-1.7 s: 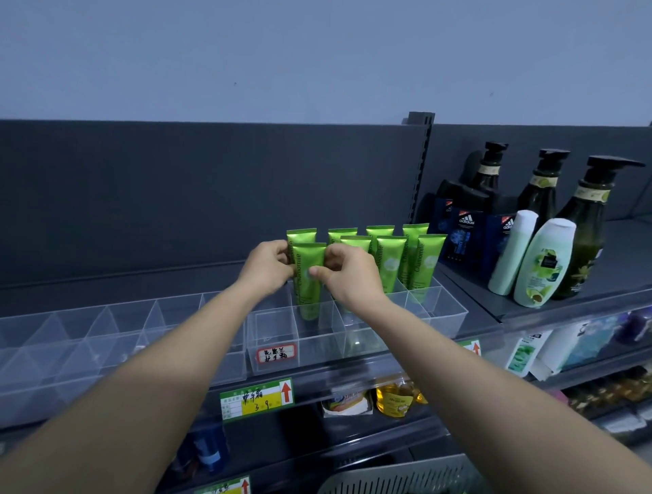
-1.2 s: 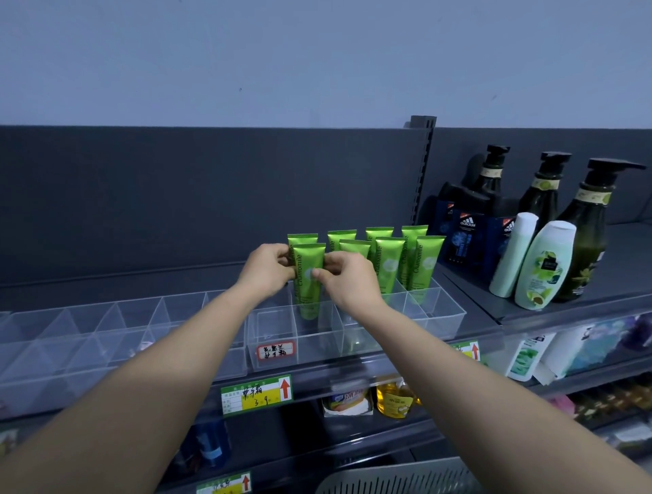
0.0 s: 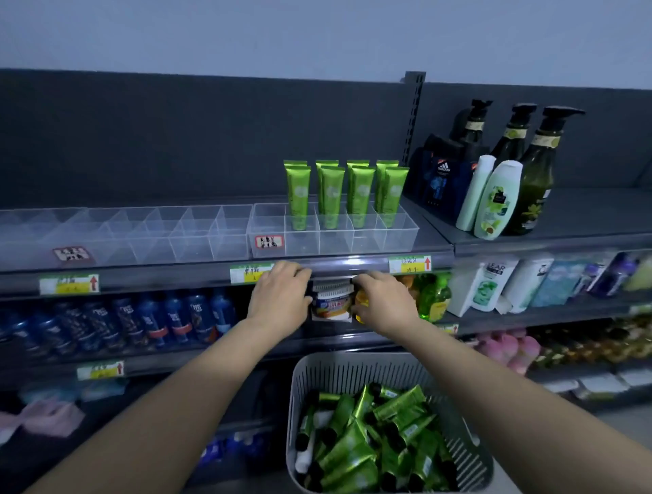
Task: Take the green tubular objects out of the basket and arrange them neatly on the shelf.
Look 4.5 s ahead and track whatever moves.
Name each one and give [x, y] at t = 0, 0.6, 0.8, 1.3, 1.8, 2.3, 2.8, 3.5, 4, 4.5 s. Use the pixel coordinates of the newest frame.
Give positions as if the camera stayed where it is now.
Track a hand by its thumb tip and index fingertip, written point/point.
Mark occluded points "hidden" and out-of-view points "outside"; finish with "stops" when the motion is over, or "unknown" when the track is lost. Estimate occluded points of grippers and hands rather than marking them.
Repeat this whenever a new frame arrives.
green tube with black cap: hidden hidden hidden hidden [355, 437] [342, 394] [298, 347] [265, 200] [257, 156] [259, 178]
green tube with black cap: hidden hidden hidden hidden hidden [352, 409] [326, 365] [297, 243] [274, 193] [265, 175]
left hand: [313, 293]/[309, 265] [330, 421]/[332, 400] [336, 440]/[340, 421] [341, 453]/[348, 440] [345, 461]/[337, 450] [344, 391]/[342, 387] [304, 339]/[304, 330] [271, 193]/[264, 183] [261, 162]/[258, 146] [263, 180]/[265, 166]
right hand: [351, 304]/[353, 275] [391, 423]/[391, 392] [395, 441]/[393, 422] [380, 455]/[378, 447] [360, 452]/[362, 450] [356, 393]/[361, 388] [329, 339]/[336, 339] [296, 215]/[304, 213] [276, 161]/[282, 158] [268, 149]/[268, 146]

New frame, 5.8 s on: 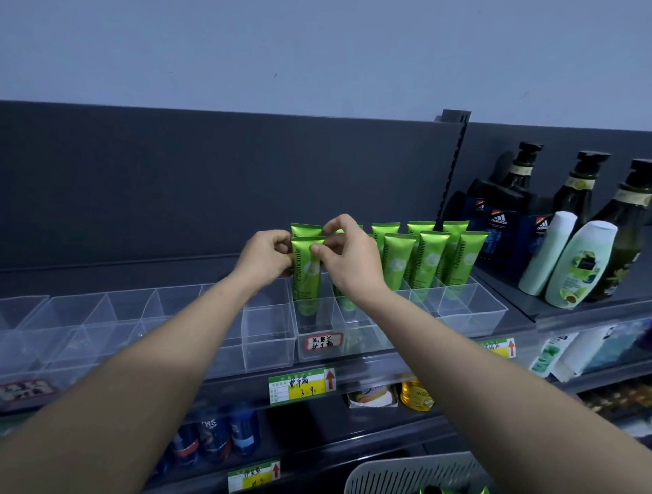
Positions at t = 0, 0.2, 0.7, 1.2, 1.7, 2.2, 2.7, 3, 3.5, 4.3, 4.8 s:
left hand: [288, 264]/[300, 254] [289, 265]/[296, 258] [274, 263]/[272, 253] [315, 341]/[289, 302] outside/[338, 457] outside outside outside outside outside outside
right hand: [312, 245]/[322, 235] [314, 249]/[325, 240] [341, 275]/[345, 255] [391, 367]/[387, 326] outside/[433, 442] outside outside outside outside outside outside

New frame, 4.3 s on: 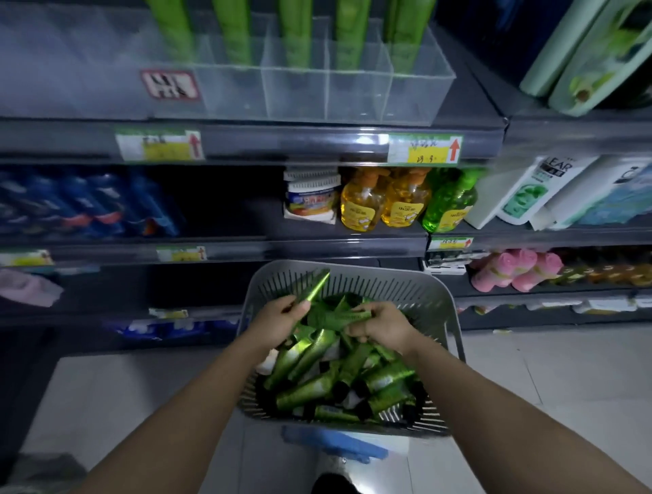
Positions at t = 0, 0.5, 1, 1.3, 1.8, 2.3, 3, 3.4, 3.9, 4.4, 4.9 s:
green tube with black cap: [311, 293] [137, 309] outside outside outside outside outside outside outside outside outside
green tube with black cap: [338, 319] [236, 290] [79, 130] outside outside outside outside outside outside stops
left hand: [309, 302]/[311, 307] [156, 282]/[170, 284] outside outside outside outside outside outside outside outside outside
right hand: [347, 335]/[347, 326] [221, 276]/[248, 285] [32, 92]/[97, 114] outside outside outside outside outside outside outside [98, 2]/outside

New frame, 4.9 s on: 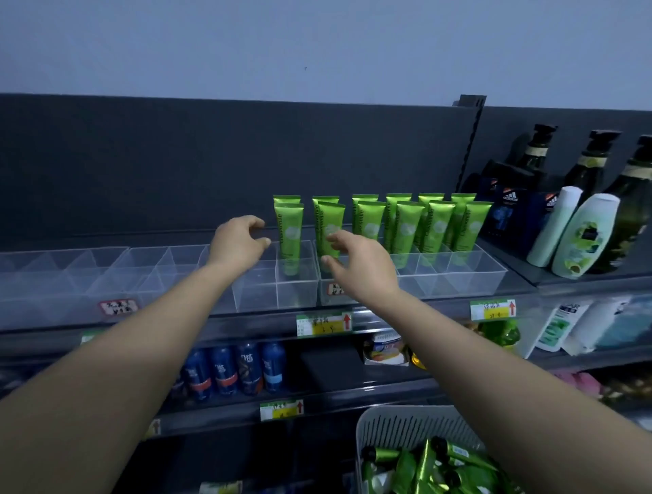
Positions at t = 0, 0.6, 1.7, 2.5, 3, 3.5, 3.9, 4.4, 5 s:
green tube with black cap: hidden hidden hidden outside [396, 484] [312, 453] [272, 340] [241, 217] [248, 206]
green tube with black cap: hidden hidden hidden outside [426, 467] [350, 451] [315, 369] [274, 264] [256, 225]
left hand: [268, 238]/[261, 221] [339, 369]/[327, 327] outside outside [388, 461]/[384, 452] [312, 425]/[313, 409] [275, 316]/[273, 302] [241, 199]/[238, 186] [250, 206]/[255, 189]
right hand: [323, 254]/[327, 234] [423, 391]/[417, 341] outside outside [435, 459]/[435, 448] [347, 435]/[377, 444] [310, 346]/[329, 338] [271, 240]/[285, 233] [255, 200]/[261, 187]

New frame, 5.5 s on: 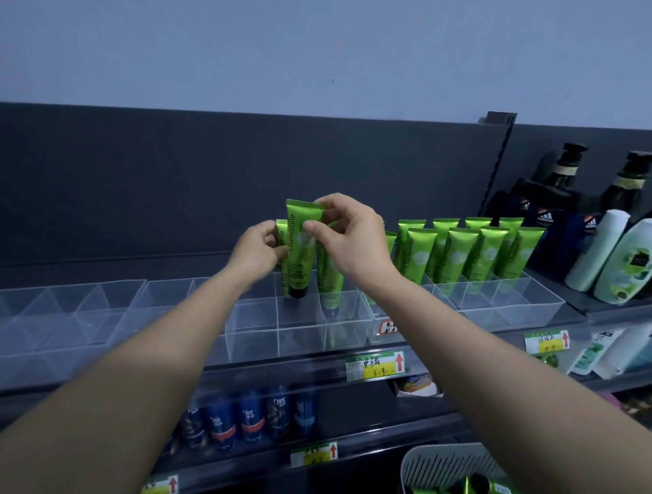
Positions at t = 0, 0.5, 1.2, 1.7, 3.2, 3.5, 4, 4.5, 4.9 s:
green tube with black cap: [283, 253] [278, 254] [287, 229] stops
green tube with black cap: [302, 247] [292, 256] [293, 270] stops
left hand: [290, 251]/[295, 238] [284, 253]/[295, 239] [279, 257]/[282, 248] [274, 260]/[272, 239] outside outside outside outside outside
right hand: [306, 222]/[310, 212] [295, 236]/[296, 225] [304, 244]/[306, 232] [310, 248]/[308, 227] outside outside outside outside outside

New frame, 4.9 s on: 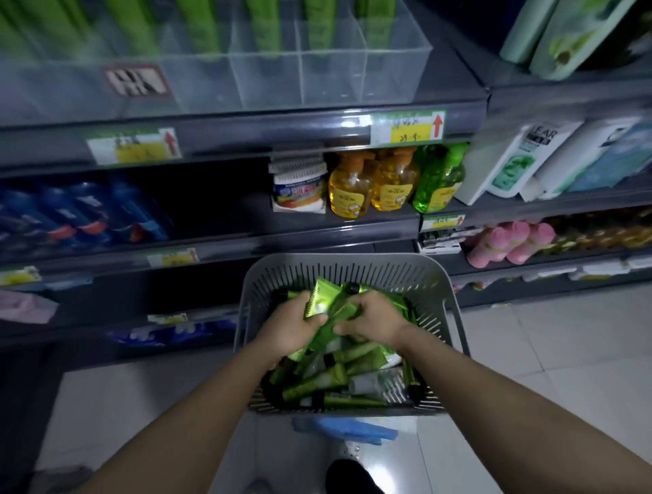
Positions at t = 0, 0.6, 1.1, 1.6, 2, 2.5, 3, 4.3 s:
green tube with black cap: [317, 311] [120, 293] outside outside outside outside outside outside
green tube with black cap: [331, 328] [175, 297] outside outside outside outside outside outside
left hand: [326, 311]/[321, 301] [134, 280]/[143, 260] outside outside outside outside outside outside
right hand: [333, 333]/[338, 319] [163, 286]/[189, 264] outside outside outside outside outside outside

